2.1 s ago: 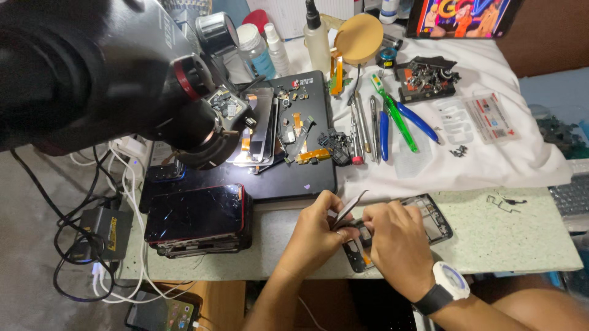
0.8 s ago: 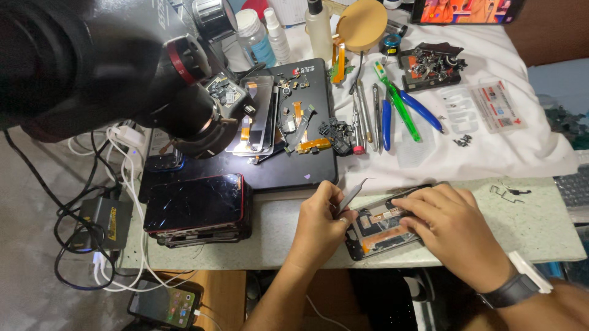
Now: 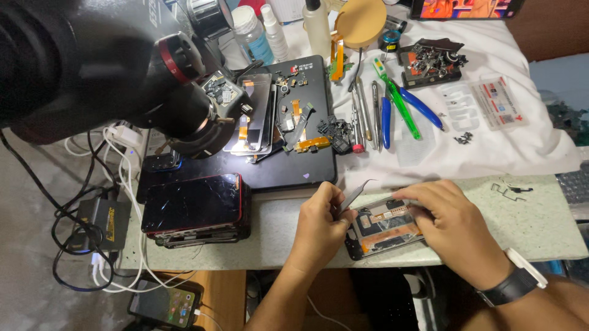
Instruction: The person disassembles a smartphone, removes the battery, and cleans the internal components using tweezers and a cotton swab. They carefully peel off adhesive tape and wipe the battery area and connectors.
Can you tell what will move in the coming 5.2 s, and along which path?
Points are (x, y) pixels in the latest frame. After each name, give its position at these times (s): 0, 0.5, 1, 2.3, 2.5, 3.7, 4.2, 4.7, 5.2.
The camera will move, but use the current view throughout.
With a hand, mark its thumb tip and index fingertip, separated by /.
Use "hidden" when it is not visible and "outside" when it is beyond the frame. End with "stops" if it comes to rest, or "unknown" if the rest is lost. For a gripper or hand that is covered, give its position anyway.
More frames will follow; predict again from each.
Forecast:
black smartphone midframe: (396, 222) (395, 222) (395, 225) (402, 226) (402, 225) (407, 233) stops
curved metal tweezers: (347, 201) (347, 201) (347, 202) (344, 210) (344, 212) (356, 215) (359, 212) (358, 209) (365, 210)
left hand: (356, 213)/(339, 204) (356, 212)/(340, 203) (356, 212)/(341, 203) (338, 217)/(349, 209) (341, 221)/(350, 217) (358, 221)/(372, 220) (352, 217)/(373, 218) (352, 212)/(371, 219) (350, 216)/(361, 219)
right hand: (418, 213)/(400, 193) (398, 223)/(383, 203) (401, 231)/(385, 216) (397, 225)/(392, 220) (396, 224)/(392, 219) (404, 239)/(401, 230) stops

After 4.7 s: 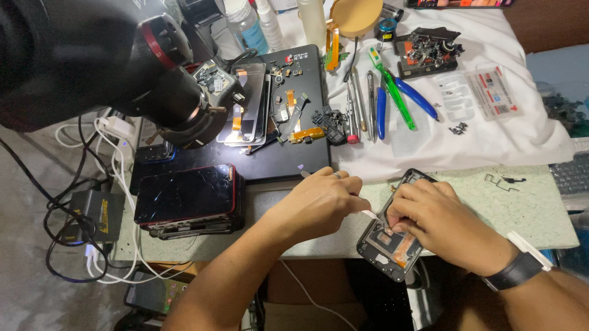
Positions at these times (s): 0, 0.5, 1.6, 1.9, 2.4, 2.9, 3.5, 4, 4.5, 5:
curved metal tweezers: (352, 202) (358, 203) (354, 201) (348, 204) (348, 204) (363, 199) (372, 195) stops
left hand: (345, 205)/(364, 212) (344, 209)/(354, 212) (343, 208)/(354, 212) (339, 214)/(358, 211) (334, 216)/(348, 216) (353, 197)/(363, 209) (365, 189)/(376, 202) (372, 207)/(364, 199) (371, 205)/(358, 195) (369, 214)/(354, 201)

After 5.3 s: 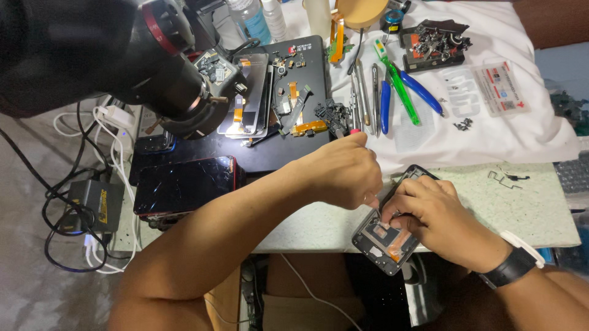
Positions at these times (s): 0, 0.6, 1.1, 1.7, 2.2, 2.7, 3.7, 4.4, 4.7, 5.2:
curved metal tweezers: (373, 195) (369, 196) (367, 198) (369, 202) (359, 201) (348, 201) (348, 218) (336, 200) (327, 195) (339, 244)
left hand: (371, 209)/(355, 196) (367, 207)/(346, 197) (363, 206)/(344, 193) (367, 212)/(346, 194) (380, 225)/(362, 215) (356, 205)/(336, 205) (352, 225)/(348, 210) (341, 205)/(339, 191) (330, 202)/(327, 184) (351, 235)/(349, 218)
right hand: (398, 225)/(384, 217) (404, 229)/(390, 224) (400, 226)/(385, 221) (397, 226)/(383, 220) (401, 225)/(396, 223) (384, 232)/(387, 222) (377, 220)/(381, 213) (425, 170)/(427, 173) (473, 153)/(481, 148) (421, 192)/(420, 188)

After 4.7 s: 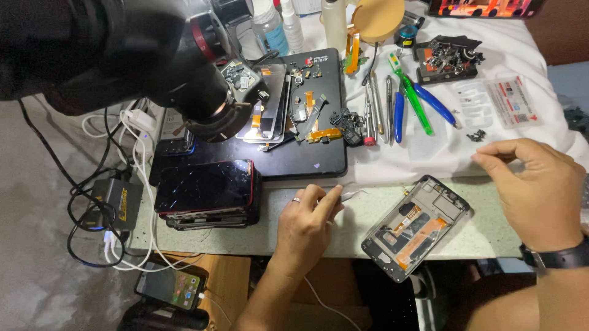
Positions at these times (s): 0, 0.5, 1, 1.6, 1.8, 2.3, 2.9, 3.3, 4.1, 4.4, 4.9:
curved metal tweezers: (338, 198) (350, 246) (364, 267) (378, 235) (382, 232) (388, 236) (367, 208) (374, 210) (373, 207) (369, 202) (368, 205)
left hand: (341, 204)/(338, 187) (361, 237)/(359, 220) (379, 265)/(382, 237) (377, 238)/(383, 226) (378, 238)/(377, 227) (390, 233)/(382, 222) (377, 217)/(369, 209) (382, 218)/(373, 212) (379, 213)/(371, 209) (379, 206)/(365, 206) (380, 204)/(365, 201)
right hand: (482, 158)/(490, 153) (432, 196)/(430, 192) (395, 235)/(399, 226) (399, 242)/(395, 228) (398, 248)/(394, 225) (398, 244)/(397, 225) (398, 231)/(398, 225) (407, 230)/(400, 229) (400, 232)/(397, 225) (398, 224)/(393, 221) (400, 228)/(393, 220)

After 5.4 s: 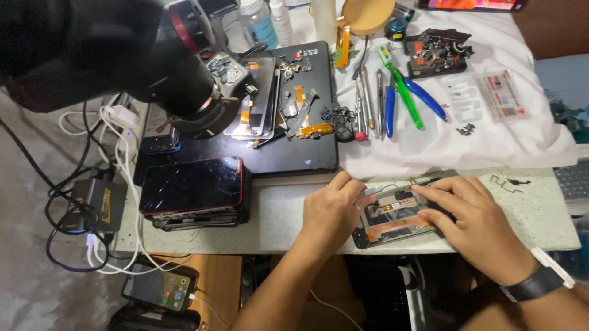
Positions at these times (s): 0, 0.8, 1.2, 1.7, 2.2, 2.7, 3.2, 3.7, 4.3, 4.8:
black smartphone midframe: (408, 212) (407, 212) (405, 214) (402, 214) (401, 211) (402, 211) (405, 213) (404, 214) (395, 218) (398, 219)
curved metal tweezers: (363, 195) (366, 193) (367, 190) (369, 206) (383, 235) (387, 237) (391, 240) (391, 242) (375, 249) (368, 199)
short orange flex cable: (391, 207) (388, 207) (384, 208) (389, 207) (387, 205) (393, 204) (391, 206) (385, 206) (378, 200) (367, 187)
left hand: (374, 199)/(362, 192) (374, 199)/(361, 193) (375, 197)/(362, 192) (386, 223)/(384, 210) (394, 250)/(382, 215) (378, 240)/(386, 206) (382, 238)/(390, 215) (394, 244)/(392, 220) (387, 240)/(380, 229) (375, 207)/(371, 195)
right hand: (424, 216)/(416, 187) (410, 216)/(399, 201) (415, 223)/(402, 206) (414, 218)/(404, 202) (426, 217)/(408, 201) (430, 211)/(416, 197) (422, 210)/(416, 197) (408, 207)/(405, 191) (411, 191)/(399, 181) (402, 204)/(400, 172)

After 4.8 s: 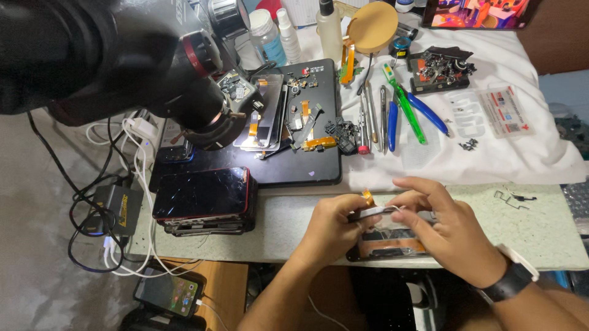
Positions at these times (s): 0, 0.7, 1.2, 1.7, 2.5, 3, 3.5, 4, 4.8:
black smartphone midframe: (399, 232) (399, 228) (437, 188) (430, 190) (422, 203) (469, 176) (406, 225) stops
curved metal tweezers: (364, 213) (358, 199) (339, 207) (332, 206) stops
short orange flex cable: (369, 200) (379, 210) (411, 193) (385, 162) (376, 211) (330, 179) (334, 182) hidden hidden
left hand: (377, 219)/(373, 207) (366, 207)/(358, 207) (342, 213)/(338, 197) (389, 195)/(368, 157) (378, 197)/(376, 191) (309, 173)/(300, 165) (311, 172)/(302, 165) (348, 232)/(360, 222) (369, 248)/(386, 220)
right hand: (403, 217)/(402, 186) (395, 261)/(386, 226) (463, 184)/(461, 176) (449, 170)/(430, 174) (424, 191)/(414, 184) (472, 191)/(468, 169) (393, 260)/(380, 222) (416, 227)/(416, 204) (398, 221)/(423, 209)

